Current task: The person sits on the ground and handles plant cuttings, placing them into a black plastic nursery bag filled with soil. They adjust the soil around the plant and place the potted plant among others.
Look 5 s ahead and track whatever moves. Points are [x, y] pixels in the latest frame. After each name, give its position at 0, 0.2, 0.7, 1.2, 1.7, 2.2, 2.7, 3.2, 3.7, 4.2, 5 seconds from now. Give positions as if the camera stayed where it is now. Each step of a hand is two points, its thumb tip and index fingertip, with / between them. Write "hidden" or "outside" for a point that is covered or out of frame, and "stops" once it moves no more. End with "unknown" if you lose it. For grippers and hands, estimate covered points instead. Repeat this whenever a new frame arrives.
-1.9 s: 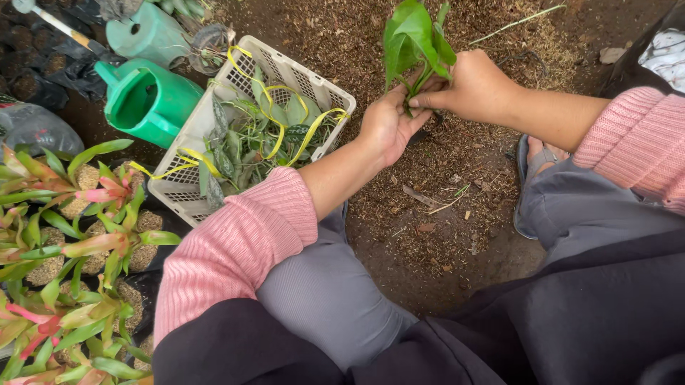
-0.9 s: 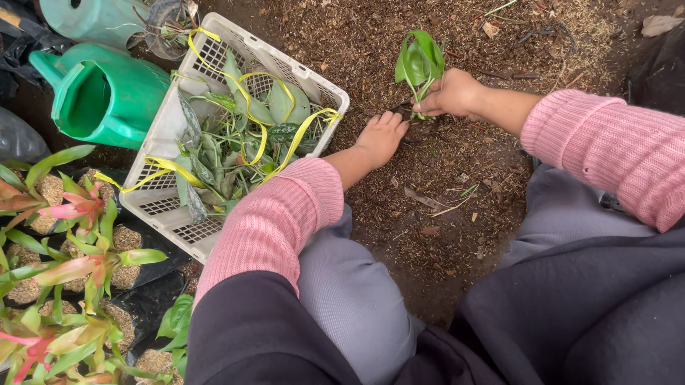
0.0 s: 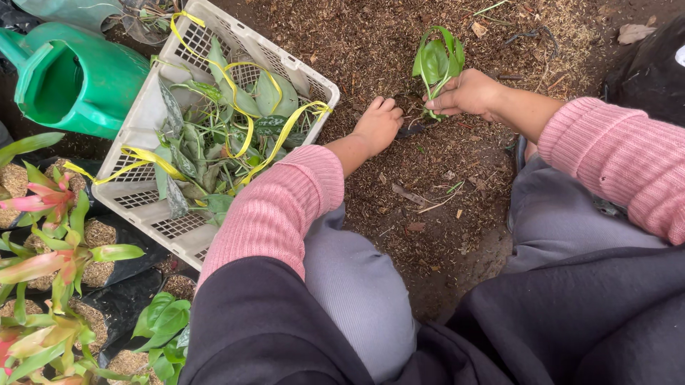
bunch of green leafy cuttings: [439, 64] [442, 69] [407, 102] [396, 111] [388, 118] [388, 132] [386, 134] [387, 133] [387, 143] [393, 154] [399, 175]
black plastic nursery bag with soil: [412, 115] [399, 119] [377, 151] [369, 154] [371, 160] [371, 164] [369, 163] [372, 147] stops
left hand: [392, 128]/[400, 120] [380, 140]/[386, 132] [372, 171]/[381, 154] [370, 169]/[378, 157] [372, 168]/[379, 157] [373, 169]/[379, 160] [375, 163]/[372, 149] [399, 164]/[370, 112] [389, 158]/[382, 125] [388, 168]/[393, 148] [388, 179]/[398, 166]
right hand: [428, 105]/[427, 102] [440, 113]/[439, 107] [404, 143]/[399, 138] [380, 146]/[383, 137] [392, 143]/[398, 137] [400, 137]/[405, 134] [400, 144]/[402, 143] [394, 151]/[400, 145] [397, 152]/[397, 147] [426, 158]/[424, 135] [391, 152]/[385, 134]

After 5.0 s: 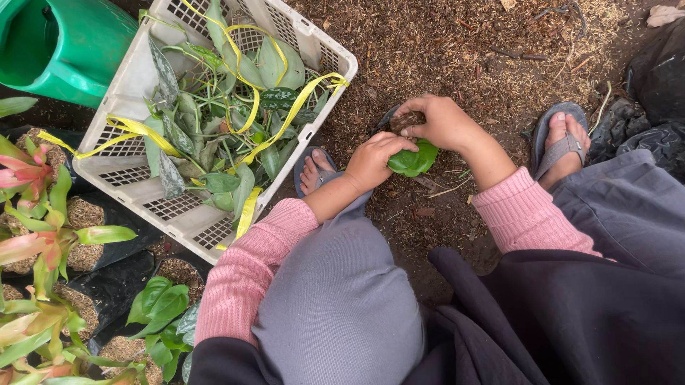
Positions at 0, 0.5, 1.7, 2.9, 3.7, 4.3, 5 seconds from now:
bunch of green leafy cuttings: [413, 158] [403, 133] [397, 110] [414, 153] [410, 154] [412, 153] [402, 125]
left hand: [401, 162]/[414, 148] [399, 146]/[404, 125] [398, 123]/[398, 104] [400, 158]/[415, 140] [401, 159]/[412, 140] [401, 157]/[412, 140] [396, 138]/[404, 116]
right hand: [406, 133]/[400, 114] [437, 104]/[426, 102] [414, 151]/[401, 137] [423, 124]/[415, 104] [413, 131]/[402, 125] [417, 123]/[404, 118] [429, 96]/[416, 84]

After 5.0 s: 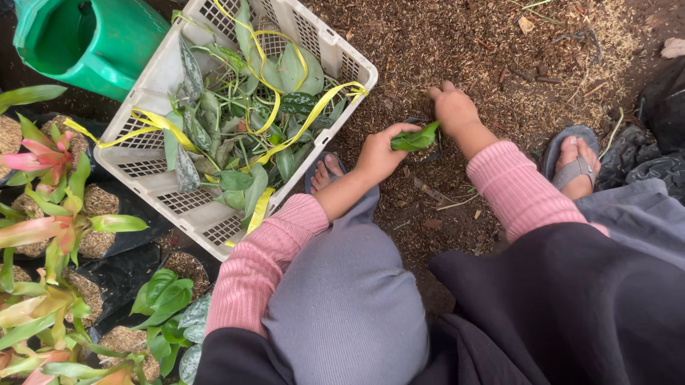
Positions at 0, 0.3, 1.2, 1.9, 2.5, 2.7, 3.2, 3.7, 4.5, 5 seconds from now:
bunch of green leafy cuttings: [415, 137] [415, 128] [412, 134] [420, 143] [427, 161] [428, 161] [432, 167] [413, 137] [409, 137] [406, 135]
left hand: [409, 150]/[418, 128] [413, 139]/[418, 120] [412, 155]/[402, 99] [417, 166]/[417, 119] [405, 170]/[426, 153] [407, 171]/[427, 155] [410, 169]/[431, 156] [413, 148]/[415, 128] [387, 136]/[372, 109] [395, 146]/[381, 124]
right hand: [442, 111]/[431, 98] [452, 146]/[447, 137] [445, 149]/[435, 135] [445, 108]/[431, 106] [425, 107]/[420, 91] [426, 125]/[416, 110] [420, 138]/[405, 138] [443, 143]/[434, 129] [440, 136]/[444, 122] [441, 130]/[443, 127]

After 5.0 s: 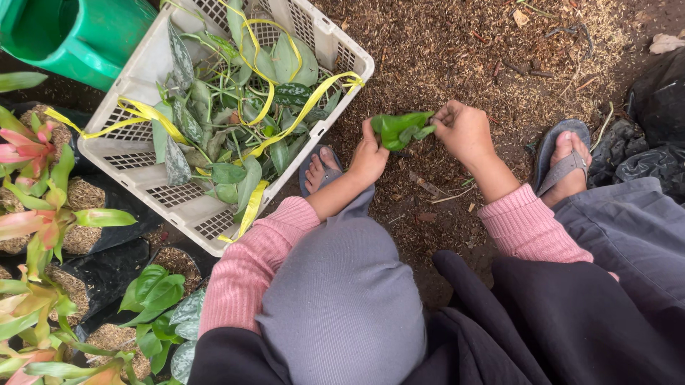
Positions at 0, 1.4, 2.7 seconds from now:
bunch of green leafy cuttings: [401, 128] [402, 94] outside
black plastic nursery bag with soil: [405, 139] [401, 127] outside
left hand: [390, 139]/[375, 117] [392, 119]/[379, 92] outside
right hand: [436, 123]/[438, 120] [432, 103]/[425, 88] unknown

